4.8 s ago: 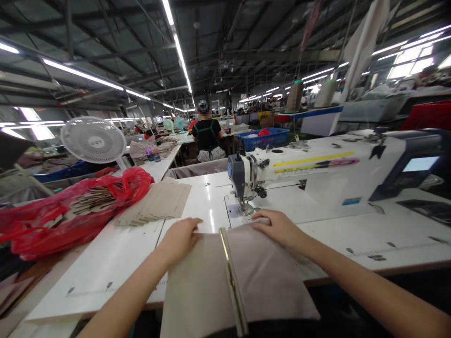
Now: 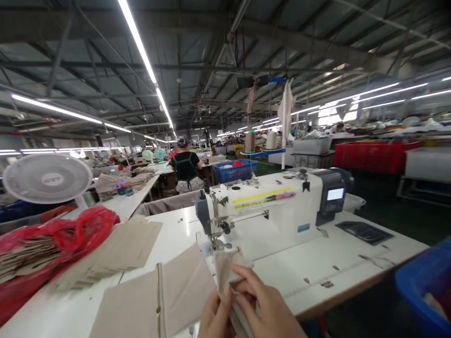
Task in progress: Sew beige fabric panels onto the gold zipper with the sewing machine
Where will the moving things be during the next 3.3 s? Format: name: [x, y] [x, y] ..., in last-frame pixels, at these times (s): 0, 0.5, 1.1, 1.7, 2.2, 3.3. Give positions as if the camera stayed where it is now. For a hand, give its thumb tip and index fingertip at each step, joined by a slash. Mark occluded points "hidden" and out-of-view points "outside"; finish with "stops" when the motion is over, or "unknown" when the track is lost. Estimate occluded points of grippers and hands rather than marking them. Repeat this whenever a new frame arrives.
beige fabric panel with gold zipper: [231, 286] [244, 306] [237, 287] [240, 288] [242, 290] [242, 294]
left hand: [230, 289]/[240, 285] [185, 292]/[180, 270] [231, 313]/[227, 280] [235, 307]/[230, 271] [236, 320]/[232, 276] outside
right hand: [242, 294]/[230, 269] [292, 264]/[278, 249] [254, 284]/[245, 258] [253, 283]/[245, 258] [260, 295]/[249, 266] outside/[256, 327]

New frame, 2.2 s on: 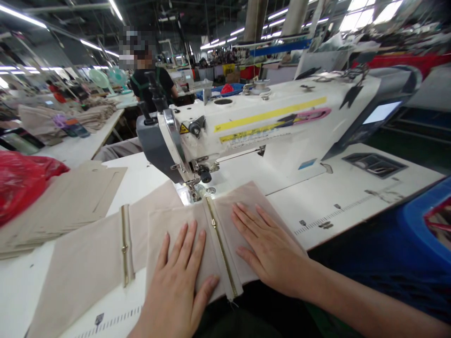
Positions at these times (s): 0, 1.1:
left hand: [212, 274]/[208, 233] [202, 328]/[226, 308]
right hand: [242, 246]/[231, 216] [253, 301]/[236, 287]

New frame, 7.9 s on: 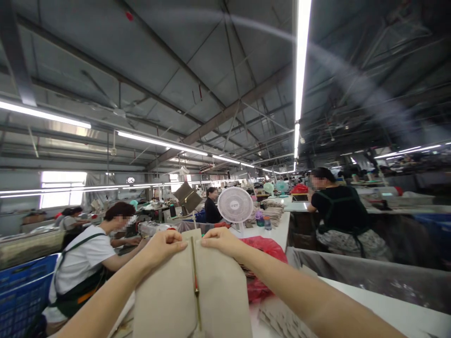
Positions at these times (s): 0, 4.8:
beige fabric panel with gold zipper: [196, 286] [321, 312]
right hand: [199, 245]/[202, 246] [308, 287]/[284, 277]

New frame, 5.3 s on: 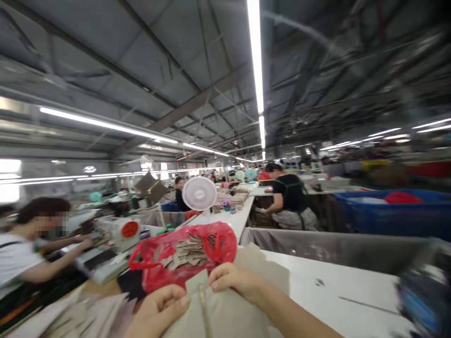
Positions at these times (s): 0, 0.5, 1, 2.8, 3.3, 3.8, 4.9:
beige fabric panel with gold zipper: [208, 315] outside outside hidden hidden [299, 293] [294, 223]

